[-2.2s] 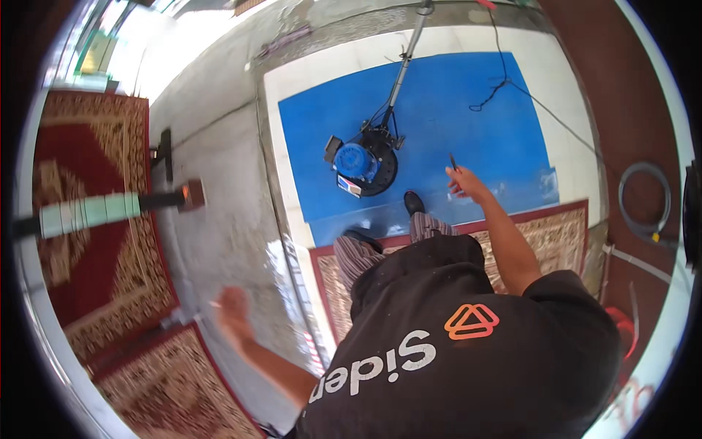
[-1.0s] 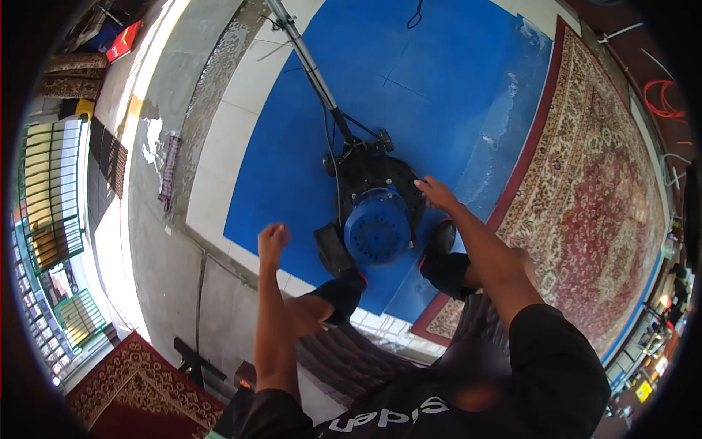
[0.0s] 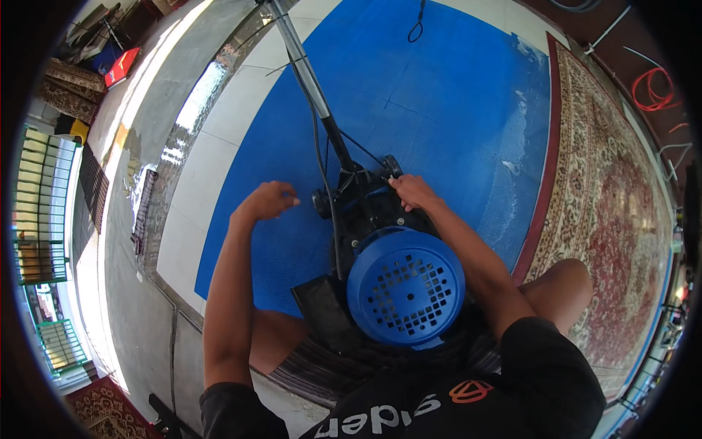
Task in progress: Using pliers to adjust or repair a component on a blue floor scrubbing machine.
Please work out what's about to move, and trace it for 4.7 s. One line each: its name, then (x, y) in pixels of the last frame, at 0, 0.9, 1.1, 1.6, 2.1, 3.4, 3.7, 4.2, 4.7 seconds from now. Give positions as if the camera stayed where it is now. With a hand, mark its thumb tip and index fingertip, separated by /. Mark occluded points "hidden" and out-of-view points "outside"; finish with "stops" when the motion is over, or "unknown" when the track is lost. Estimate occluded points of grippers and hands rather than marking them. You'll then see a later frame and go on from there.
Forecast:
red-handled needle-nose pliers: (392, 178) (398, 175) (397, 188) (398, 173) (390, 177) (399, 191) (396, 160) (399, 179) (394, 182)
left hand: (296, 202)/(293, 199) (269, 199)/(264, 188) (267, 200)/(263, 188) (271, 202)/(265, 189) (271, 199)/(265, 186) stops
right hand: (391, 178)/(400, 196) (388, 164)/(397, 175) (392, 177)/(402, 188) (386, 162)/(396, 174) (392, 182)/(398, 195) (395, 188)/(403, 190) (386, 155)/(393, 163) (391, 167)/(398, 178) (387, 171)/(395, 181)

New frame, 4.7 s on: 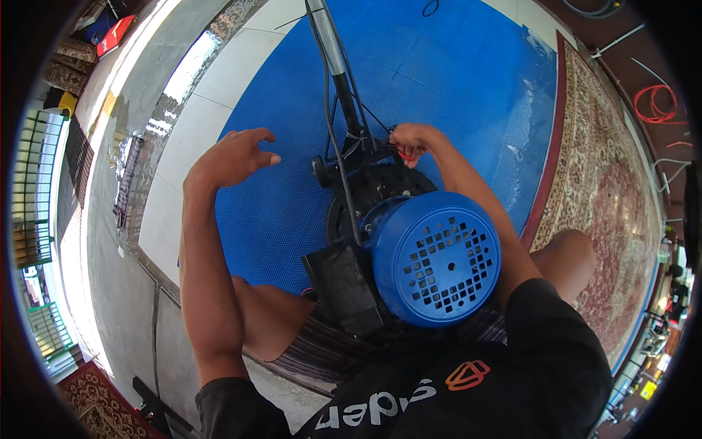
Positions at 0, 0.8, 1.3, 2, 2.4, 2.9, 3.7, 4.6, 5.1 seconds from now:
red-handled needle-nose pliers: (403, 154) (409, 155) (411, 167) (404, 139) (408, 162) (408, 143) (403, 134) (411, 165) (408, 159)
right hand: (396, 142)/(403, 153) (407, 145)/(413, 157) (406, 152)/(410, 166) (394, 128)/(400, 138) (405, 148)/(411, 158) (400, 133)/(409, 141) (393, 126)/(400, 135) (406, 154)/(411, 161) (399, 146)/(406, 156)

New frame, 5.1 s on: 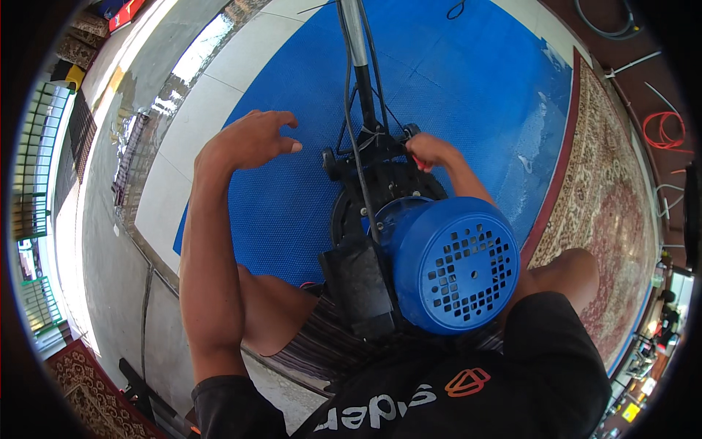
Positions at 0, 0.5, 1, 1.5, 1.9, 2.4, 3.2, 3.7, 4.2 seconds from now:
red-handled needle-nose pliers: (417, 160) (417, 146) (419, 166) (419, 164) (420, 169) (416, 150) (422, 144) (422, 164) (414, 148)
right hand: (408, 146)/(415, 157) (415, 139)/(421, 147) (414, 156)/(417, 162) (416, 155)/(417, 156) (418, 158)/(419, 160) (417, 158)/(418, 162) (426, 142)/(429, 149) (421, 157)/(423, 162) (419, 160)/(420, 158)

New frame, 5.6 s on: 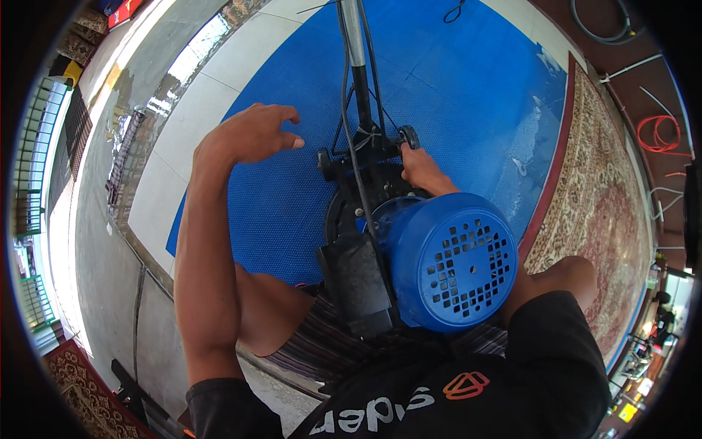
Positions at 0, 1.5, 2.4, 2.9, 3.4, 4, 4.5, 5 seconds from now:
right hand: (406, 169)/(408, 157) (404, 170)/(409, 162) (404, 166)/(407, 154) (405, 147)/(405, 145) (413, 160)/(415, 154) (405, 165)/(403, 153) (408, 153)/(412, 151) (408, 165)/(410, 155)

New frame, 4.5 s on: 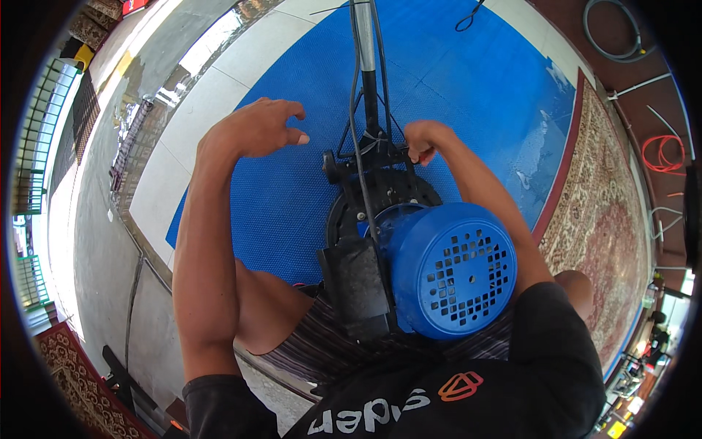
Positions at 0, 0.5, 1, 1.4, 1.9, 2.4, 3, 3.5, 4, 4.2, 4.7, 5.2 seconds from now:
red-handled needle-nose pliers: (411, 151) (413, 154) (414, 147) (414, 151) (415, 172) (409, 153) (406, 166) (404, 164) (397, 154) (426, 161) (406, 167) (409, 166)
left hand: (302, 138)/(295, 117) (308, 138)/(302, 117) (300, 135)/(293, 113) (304, 137)/(297, 115) (303, 137)/(297, 117) (289, 130)/(283, 115) (332, 94)/(317, 78) (363, 56)/(355, 56) (362, 66)/(353, 60) (360, 69)/(354, 64) (358, 68)/(349, 64) (358, 71)/(348, 64)
right hand: (417, 159)/(421, 157) (417, 171)/(419, 161) (414, 155)/(417, 152) (417, 164)/(418, 164) (408, 164)/(411, 170) (412, 156)/(415, 160) (401, 172)/(407, 178) (402, 167)/(409, 173) (394, 153)/(406, 152) (415, 155)/(423, 162) (403, 175)/(405, 178) (404, 170)/(404, 178)

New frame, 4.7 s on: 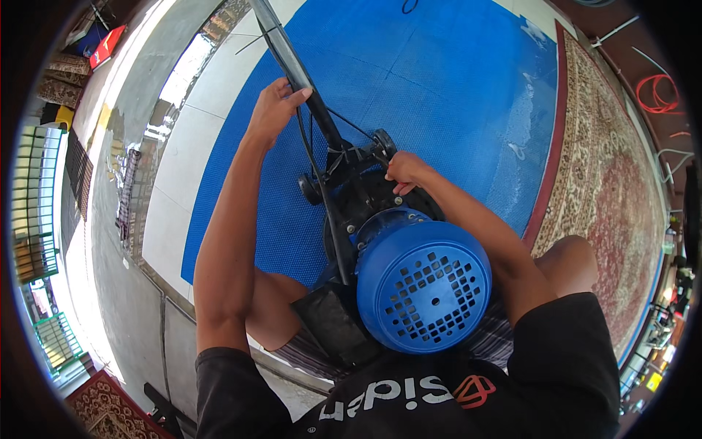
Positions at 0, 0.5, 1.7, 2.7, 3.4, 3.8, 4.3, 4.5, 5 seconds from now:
red-handled needle-nose pliers: (387, 167) (390, 165) (378, 92) (397, 171) (394, 166) (382, 166) (382, 176) (385, 176) (400, 178)
blue floor scrubbing machine: (388, 234) (391, 231) (382, 223) (382, 223) (382, 223) (382, 223) (382, 223) (374, 218) (383, 218)
left hand: (310, 89)/(303, 84) (311, 91)/(302, 84) (370, 117)/(374, 110) (261, 77)/(252, 84) (258, 81)/(250, 90) (251, 146)/(247, 153) (281, 34)/(243, 41) (295, 23)/(263, 26) (315, 27)/(281, 22)
right hand: (385, 176)/(389, 178) (386, 171)/(387, 178) (389, 108)/(395, 109) (387, 167)/(396, 177) (382, 163)/(392, 170) (379, 179)/(382, 185) (382, 189)/(386, 198) (389, 184)/(392, 198) (404, 188)/(407, 196)

